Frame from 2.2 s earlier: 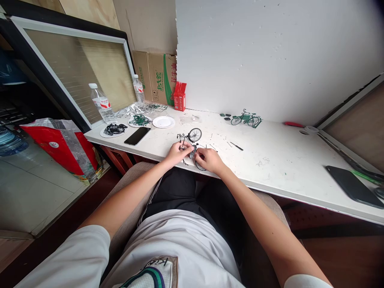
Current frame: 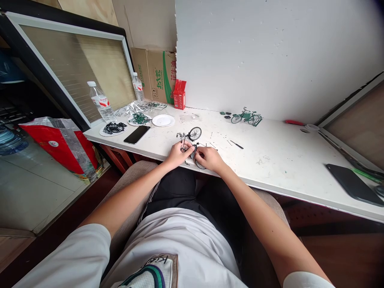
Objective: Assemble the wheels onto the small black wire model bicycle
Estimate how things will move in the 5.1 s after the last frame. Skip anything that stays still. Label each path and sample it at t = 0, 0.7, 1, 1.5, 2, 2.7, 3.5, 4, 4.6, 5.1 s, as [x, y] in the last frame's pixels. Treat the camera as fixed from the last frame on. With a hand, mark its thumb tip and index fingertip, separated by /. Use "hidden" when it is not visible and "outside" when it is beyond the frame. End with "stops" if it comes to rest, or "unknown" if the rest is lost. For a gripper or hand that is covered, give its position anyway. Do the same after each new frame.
black spoked model wheel: [199, 162] [199, 161] [199, 161] [199, 161] [199, 161] [199, 161] [199, 161] [205, 156] [206, 147] [206, 141]
left hand: [194, 148]/[191, 148] [194, 148]/[192, 148] [194, 148]/[191, 147] [194, 148]/[192, 148] [193, 148]/[192, 148] [194, 148]/[192, 148] [195, 146]/[192, 146] [192, 142]/[190, 144] stops
right hand: [197, 153]/[198, 158] [196, 153]/[197, 158] [197, 153]/[198, 157] [196, 153]/[197, 157] [197, 153]/[198, 158] [197, 153]/[198, 157] [197, 153]/[199, 158] [203, 141]/[207, 155] unknown

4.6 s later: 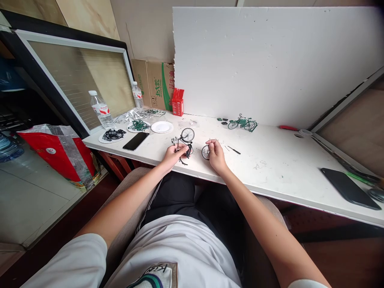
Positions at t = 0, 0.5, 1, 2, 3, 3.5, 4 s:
black spoked model wheel: [203, 153] [204, 147] [201, 148] [198, 149] [198, 151] [194, 155] [192, 156]

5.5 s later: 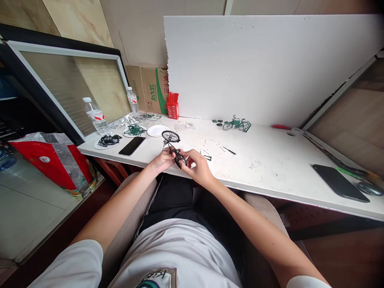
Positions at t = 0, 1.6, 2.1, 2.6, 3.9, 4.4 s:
black wire model bicycle: [174, 148] [179, 145] [181, 146] [186, 147] [193, 148] [193, 147]
black spoked model wheel: [181, 161] [187, 155] [187, 156] [187, 157] [181, 154] [182, 153]
left hand: [176, 154]/[175, 152] [185, 157]/[184, 146] [187, 158]/[183, 148] [186, 157]/[187, 147] [187, 156]/[184, 156] [186, 155]/[183, 156]
right hand: [181, 162]/[179, 156] [185, 163]/[187, 148] [207, 147]/[205, 147] [224, 148]/[225, 149] [216, 142]/[216, 144] [212, 142]/[211, 142]

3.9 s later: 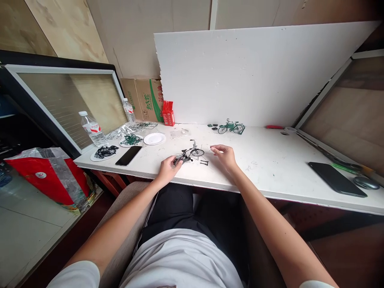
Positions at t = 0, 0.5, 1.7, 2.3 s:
right hand: [211, 147]/[211, 148] [207, 147]/[206, 147] [183, 164]/[185, 162] [183, 165]/[185, 164]

